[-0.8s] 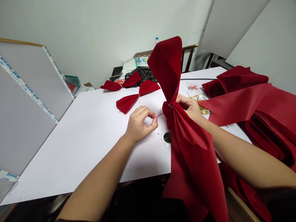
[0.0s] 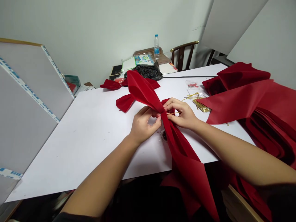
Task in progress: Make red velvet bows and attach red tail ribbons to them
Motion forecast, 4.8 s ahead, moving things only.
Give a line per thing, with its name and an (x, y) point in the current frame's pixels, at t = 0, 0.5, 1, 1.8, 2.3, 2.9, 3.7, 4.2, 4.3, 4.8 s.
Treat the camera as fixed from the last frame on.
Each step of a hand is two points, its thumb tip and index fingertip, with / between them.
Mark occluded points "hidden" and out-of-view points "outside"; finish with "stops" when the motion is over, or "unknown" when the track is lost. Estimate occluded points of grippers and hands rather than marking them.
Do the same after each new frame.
red velvet bow with gathered tail ribbon: (165, 115) (164, 116) (166, 118) (165, 132) (164, 127) (160, 116) (164, 111) stops
left hand: (159, 116)/(159, 118) (159, 116)/(159, 115) (162, 118)/(160, 119) (166, 124)/(170, 119) (163, 121)/(161, 122) (157, 112)/(156, 115) (158, 111)/(158, 114) (159, 112)/(160, 113) (159, 112)/(160, 113) (157, 116)/(160, 115)
right hand: (164, 115)/(164, 114) (163, 116)/(164, 115) (163, 118)/(164, 116) (165, 132)/(162, 132) (164, 128)/(165, 127) (161, 116)/(160, 115) (160, 113)/(161, 109) (159, 116)/(164, 113) stops

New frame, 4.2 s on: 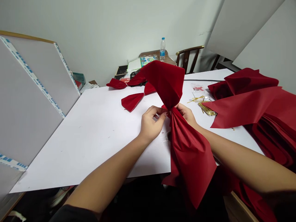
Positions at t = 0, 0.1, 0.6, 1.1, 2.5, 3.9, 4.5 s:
right hand: (167, 116)/(171, 113) (167, 117)/(170, 113) (167, 118)/(171, 115) (167, 118)/(171, 114) (166, 119)/(165, 117) (168, 121)/(169, 119) (167, 119)/(167, 119)

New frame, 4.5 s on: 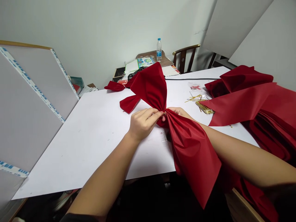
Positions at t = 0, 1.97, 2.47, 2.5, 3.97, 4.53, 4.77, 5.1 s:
right hand: (164, 120)/(165, 119) (164, 113)/(161, 115) (161, 119)/(163, 116) (161, 119)/(163, 116) (165, 110)/(162, 112) (163, 114)/(163, 116) (161, 116)/(163, 116) (164, 116)/(163, 116)

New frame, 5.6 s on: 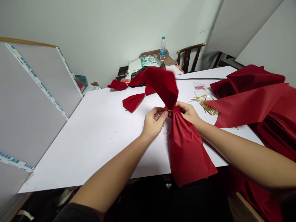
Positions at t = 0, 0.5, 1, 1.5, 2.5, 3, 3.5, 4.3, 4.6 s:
red velvet bow with gathered tail ribbon: (173, 111) (173, 114) (171, 113) (172, 117) (172, 115) (173, 122) (174, 124) (172, 109) (170, 113)
left hand: (168, 112)/(166, 113) (169, 115)/(171, 115) (168, 114)/(166, 116) (167, 112)/(164, 120) (168, 116)/(168, 117) (171, 117)/(167, 121) (171, 127)/(166, 121) (169, 118)/(171, 119) (171, 112)/(168, 110)
right hand: (169, 114)/(170, 113) (170, 115)/(171, 116) (167, 114)/(170, 116) (171, 114)/(169, 115) (167, 117)/(168, 116) (167, 120)/(168, 121) (167, 128)/(168, 131) (174, 110)/(169, 106) (170, 114)/(165, 110)

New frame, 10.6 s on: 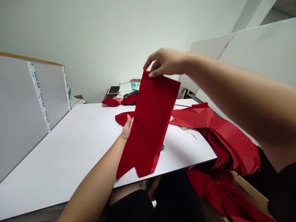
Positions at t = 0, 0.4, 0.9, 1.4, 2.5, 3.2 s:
flat red velvet ribbon with notched ends: (150, 123) (146, 149) (144, 149) (156, 147) (139, 126) (136, 122)
right hand: (149, 77)/(145, 71) (138, 109)/(132, 103) (147, 128)/(145, 125) (154, 135)/(147, 128) (163, 121)/(164, 117) (167, 112)/(170, 113)

